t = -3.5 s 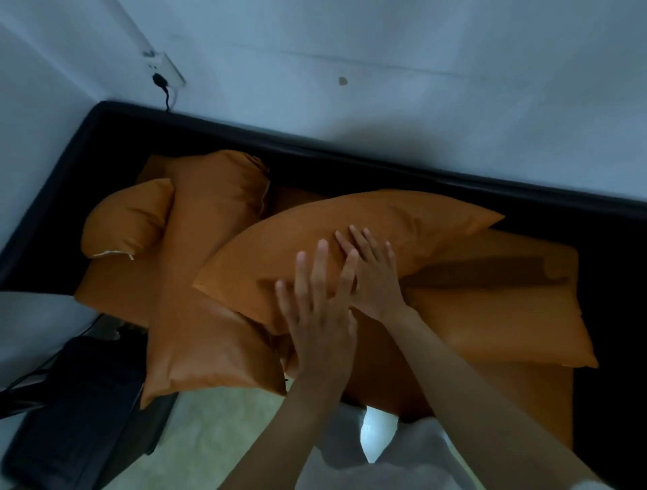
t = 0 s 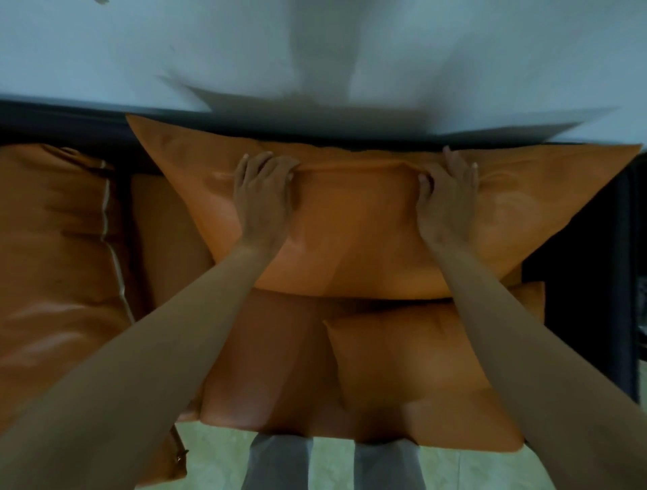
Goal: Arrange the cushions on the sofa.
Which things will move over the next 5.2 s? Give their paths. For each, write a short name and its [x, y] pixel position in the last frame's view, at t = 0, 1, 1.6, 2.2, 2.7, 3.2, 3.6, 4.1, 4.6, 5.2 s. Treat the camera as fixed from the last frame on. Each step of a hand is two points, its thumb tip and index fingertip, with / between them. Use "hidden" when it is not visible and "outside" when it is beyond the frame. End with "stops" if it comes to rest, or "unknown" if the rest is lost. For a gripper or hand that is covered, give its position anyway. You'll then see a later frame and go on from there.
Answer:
small orange cushion: [430, 349] [430, 349] [457, 370] [465, 405] [466, 397] [497, 386] [506, 382] [509, 385] [530, 388] [519, 379]
left hand: [283, 170]/[289, 158] [343, 302]/[362, 252] [382, 386]/[385, 315] [416, 442]/[440, 383] [444, 470]/[442, 408] [479, 488]/[513, 444] [463, 389]/[530, 407] [514, 373]/[572, 390] [522, 366]/[580, 372] [534, 364]/[590, 365]
right hand: [428, 173]/[428, 161] [366, 271]/[394, 233] [413, 356]/[429, 335] [460, 366]/[530, 370] [497, 380]/[508, 352] [524, 390]/[539, 361] [496, 425]/[533, 427] [497, 437]/[559, 440] [505, 430]/[584, 427] [506, 423]/[579, 413]

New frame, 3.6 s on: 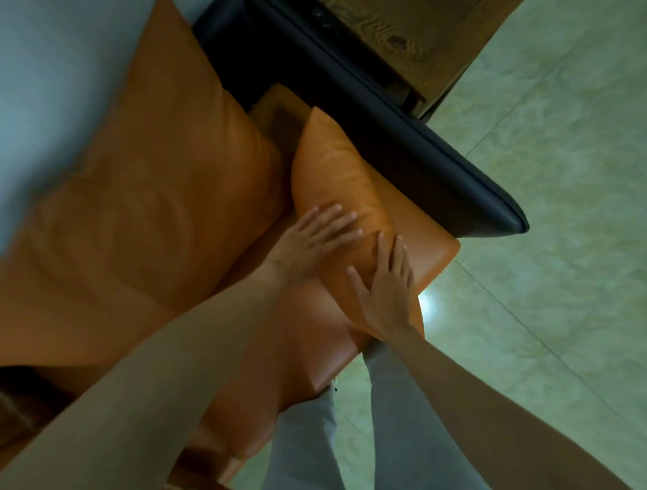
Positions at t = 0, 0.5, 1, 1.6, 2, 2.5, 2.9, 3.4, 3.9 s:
small orange cushion: [354, 222] [369, 220] [395, 203] [389, 204] [391, 194] stops
left hand: [321, 263]/[360, 227] [342, 213]/[385, 180] [348, 201]/[384, 160] [351, 190]/[380, 148] [327, 214]/[338, 170] [206, 313]/[183, 276] [112, 425]/[76, 417] outside outside
right hand: [350, 265]/[385, 235] [369, 270]/[412, 224] [380, 256]/[425, 193] [385, 248]/[419, 187] [355, 243]/[365, 191] [217, 301]/[213, 271] [96, 430]/[79, 403] outside outside

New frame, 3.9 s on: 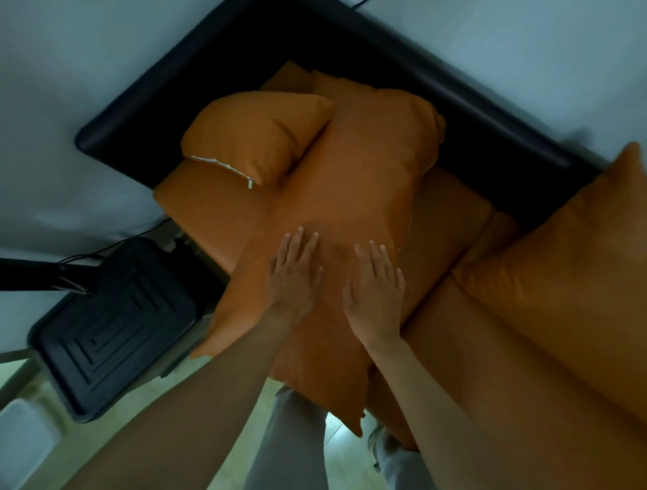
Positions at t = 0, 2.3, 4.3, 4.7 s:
large orange cushion: [334, 242] [429, 257] hidden [363, 134]
left hand: [322, 265]/[313, 230] [413, 314]/[491, 291] unknown
right hand: [351, 278]/[362, 245] [394, 336]/[486, 333] unknown

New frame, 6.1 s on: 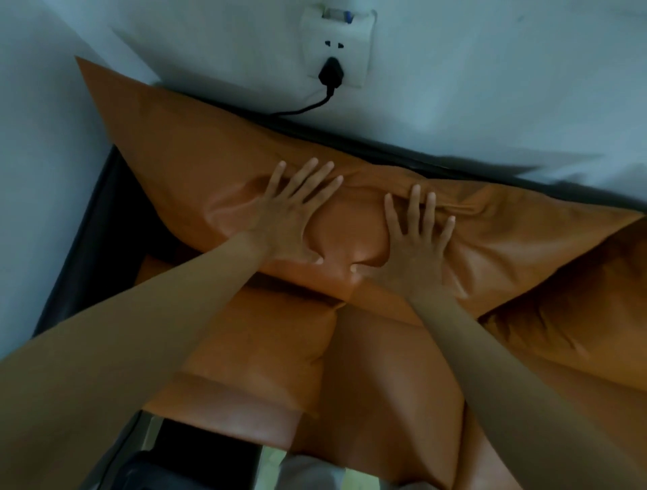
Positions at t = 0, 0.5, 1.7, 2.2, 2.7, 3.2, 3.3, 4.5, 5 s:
large orange cushion: [344, 217] [343, 211] [305, 233] stops
small orange cushion: [248, 338] [248, 338] [222, 339] [213, 351] [204, 364] [121, 350] [115, 348] [135, 327] [135, 327]
left hand: [323, 264]/[335, 175] [329, 272]/[350, 193] unknown
right hand: [349, 266]/[391, 197] [363, 252]/[395, 180] [279, 339]/[282, 280] unknown

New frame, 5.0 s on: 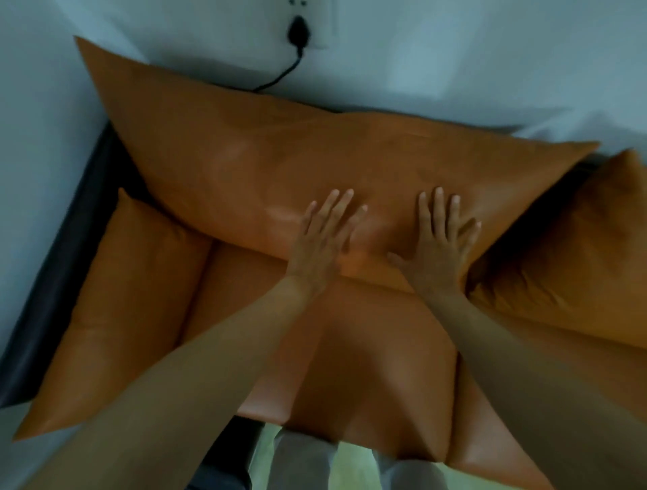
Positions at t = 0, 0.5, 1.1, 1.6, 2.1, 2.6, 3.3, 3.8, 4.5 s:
large orange cushion: [581, 258] [581, 258] [581, 258] [581, 258] [581, 258] [581, 258] outside outside outside
large orange cushion: [323, 182] [323, 185] [322, 181] [316, 180] [339, 196] stops
left hand: [332, 253]/[361, 204] [398, 261]/[445, 212] [405, 259]/[448, 207] [411, 264]/[442, 192] [547, 296]/[631, 244] outside [645, 316]/outside outside outside
right hand: [389, 260]/[425, 197] [438, 249]/[467, 177] [441, 251]/[470, 193] [437, 260]/[464, 196] [590, 315]/outside outside outside outside outside

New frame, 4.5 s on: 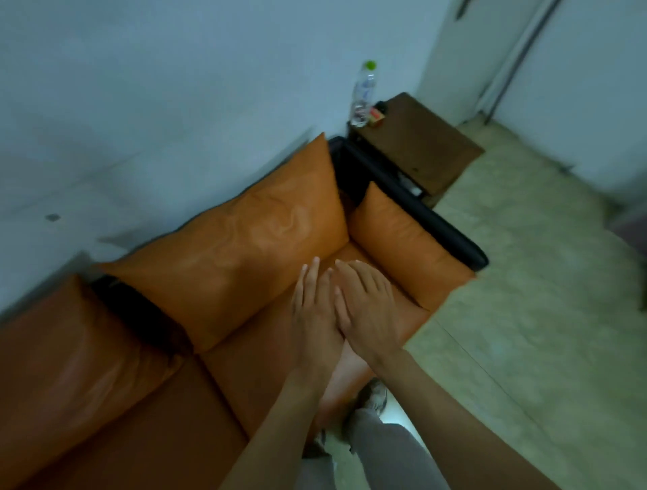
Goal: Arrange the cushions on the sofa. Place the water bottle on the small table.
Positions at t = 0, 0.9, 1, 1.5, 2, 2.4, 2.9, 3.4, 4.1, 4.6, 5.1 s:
left hand: [336, 295]/[326, 269] outside outside outside outside unknown
right hand: [340, 287]/[341, 265] outside outside outside outside unknown

